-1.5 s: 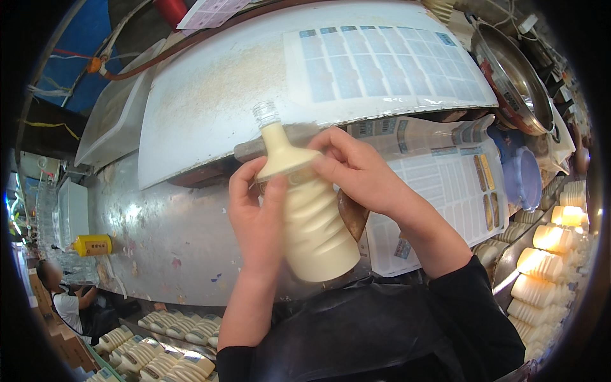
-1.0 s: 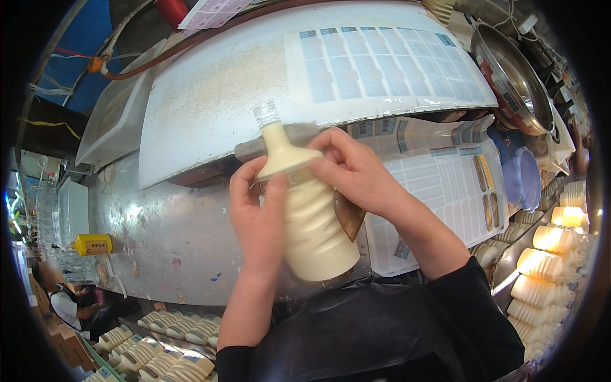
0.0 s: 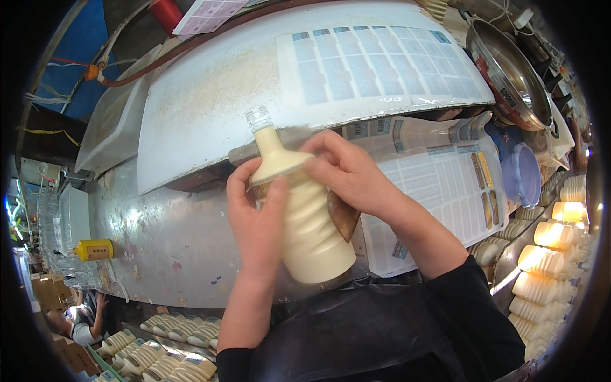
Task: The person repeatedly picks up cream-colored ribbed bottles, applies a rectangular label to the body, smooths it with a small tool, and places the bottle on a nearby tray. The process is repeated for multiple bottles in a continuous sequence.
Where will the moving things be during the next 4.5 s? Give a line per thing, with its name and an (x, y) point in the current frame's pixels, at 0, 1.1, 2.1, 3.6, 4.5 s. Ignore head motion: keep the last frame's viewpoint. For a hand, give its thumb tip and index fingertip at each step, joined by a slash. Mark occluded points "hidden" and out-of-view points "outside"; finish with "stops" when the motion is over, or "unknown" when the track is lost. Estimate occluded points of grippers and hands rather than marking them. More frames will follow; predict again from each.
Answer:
brown flat scraper: (344, 216) (347, 218) (339, 222) (360, 197) (353, 203)
gold label: (292, 179) (292, 179) (288, 181) (307, 165) (293, 165)
left hand: (281, 180)/(261, 163) (274, 179)/(262, 163) (273, 177)/(264, 165) (291, 164)/(279, 154) (259, 174)/(261, 161)
right hand: (307, 163)/(306, 157) (303, 172)/(310, 158) (300, 173)/(308, 158) (323, 151)/(322, 144) (317, 156)/(314, 142)

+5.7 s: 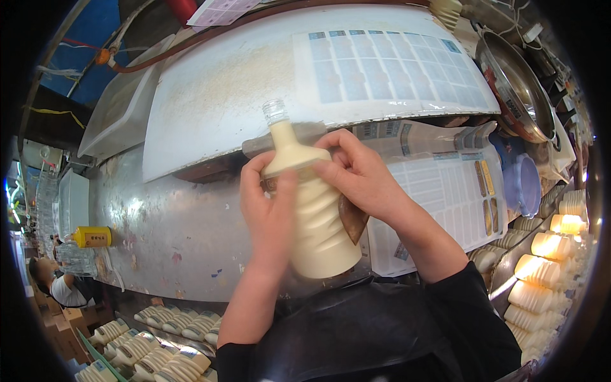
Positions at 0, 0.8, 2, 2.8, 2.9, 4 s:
brown flat scraper: (353, 220) (355, 217) (359, 213) (331, 164) (337, 158) (350, 212)
left hand: (288, 170)/(275, 159) (287, 170)/(275, 158) (283, 169)/(274, 157) (270, 172)/(272, 156) (266, 174)/(269, 157) (270, 169)/(274, 160)
right hand: (317, 165)/(319, 152) (318, 160)/(318, 151) (319, 152)/(317, 146) (344, 154)/(339, 138) (349, 152)/(344, 137) (313, 169)/(324, 153)

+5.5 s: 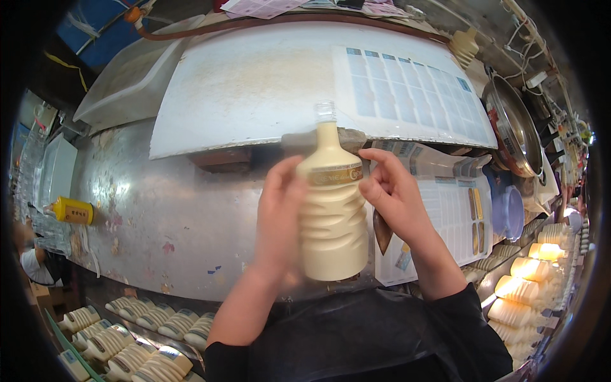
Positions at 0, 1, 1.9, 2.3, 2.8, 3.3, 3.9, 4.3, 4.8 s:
brown flat scraper: (382, 230) (368, 228) (355, 185) (337, 206) (354, 171) (336, 189) (309, 192) (329, 165) (361, 163)
left hand: (307, 179)/(298, 159) (290, 169)/(296, 157) (299, 177)/(296, 162) (300, 165)/(298, 154) (308, 168)/(304, 161) (286, 167)/(290, 161) (277, 179)/(293, 168) (274, 182)/(294, 172) (312, 178)/(298, 160)
right hand: (358, 184)/(362, 156) (343, 176)/(352, 159) (368, 195)/(369, 180) (360, 209)/(354, 197) (368, 164)/(371, 140) (357, 211)/(349, 192) (318, 233)/(299, 209) (343, 176)/(336, 151) (368, 154)/(375, 139)

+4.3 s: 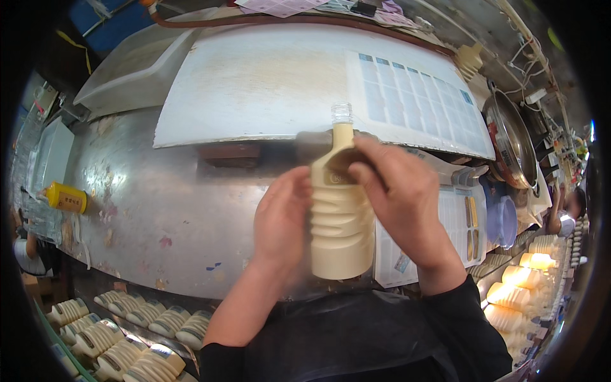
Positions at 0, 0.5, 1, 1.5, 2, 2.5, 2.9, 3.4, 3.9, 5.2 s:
brown flat scraper: (347, 164) (375, 166) (346, 149) (347, 140) (381, 147) (364, 149) (384, 138) (372, 146) (329, 125) (371, 147)
left hand: (287, 178)/(306, 170) (325, 177)/(311, 158) (316, 176)/(313, 159) (297, 170)/(315, 159) (329, 172)/(317, 162) (338, 217)/(308, 167) (347, 229)/(298, 170) (342, 227)/(311, 186) (363, 221)/(323, 183) (349, 227)/(299, 165)
right hand: (359, 176)/(356, 151) (383, 157)/(390, 143) (356, 141)/(358, 119) (352, 133)/(353, 115) (385, 141)/(389, 121) (374, 140)/(376, 120) (388, 131)/(392, 111) (383, 135)/(381, 118) (334, 135)/(338, 122) (382, 137)/(382, 122)

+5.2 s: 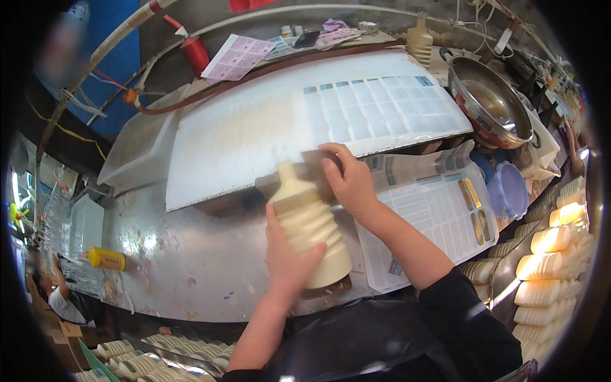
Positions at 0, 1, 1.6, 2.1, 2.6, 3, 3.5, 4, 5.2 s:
cream ribbed bottle: (307, 224) (308, 224) (299, 233) (295, 231) (295, 229) (296, 228) (298, 224) (304, 225) (307, 223)
brown flat scraper: (320, 172) (351, 175) (442, 151) (429, 225) (424, 211) (418, 230) (408, 260) (391, 299) (371, 283)
gold label: (296, 201) (293, 199) (282, 211) (280, 203) (280, 198) (280, 199) (285, 192) (292, 192) (297, 190)
blue label with gold emblem: (428, 179) hidden hidden hidden hidden (437, 215) (435, 253) (379, 261) (320, 262)
left hand: (320, 244)/(267, 205) (311, 244)/(268, 205) (303, 256)/(258, 216) (296, 249)/(258, 211) (296, 244)/(258, 209) (296, 242)/(257, 208) (294, 259)/(264, 235) (308, 275)/(286, 248) (297, 264)/(283, 244)
right hand: (326, 161)/(324, 147) (354, 146)/(352, 141) (442, 111)/(441, 115) (436, 198)/(436, 186) (431, 188)/(430, 178) (426, 253)/(427, 236) (425, 278)/(429, 260) (382, 268)/(382, 260) (339, 256)/(334, 237)

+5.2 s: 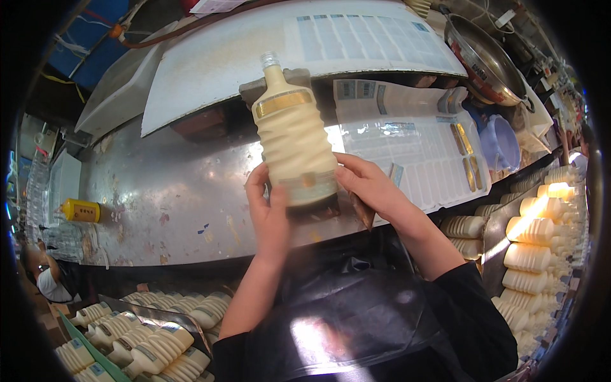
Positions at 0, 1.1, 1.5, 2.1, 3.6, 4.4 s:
brown flat scraper: (363, 210) (357, 218) (357, 218) (357, 217) (359, 217) (319, 174)
blue label with gold emblem: (307, 181) (306, 184) (306, 184) (306, 183) (307, 183) (295, 186)

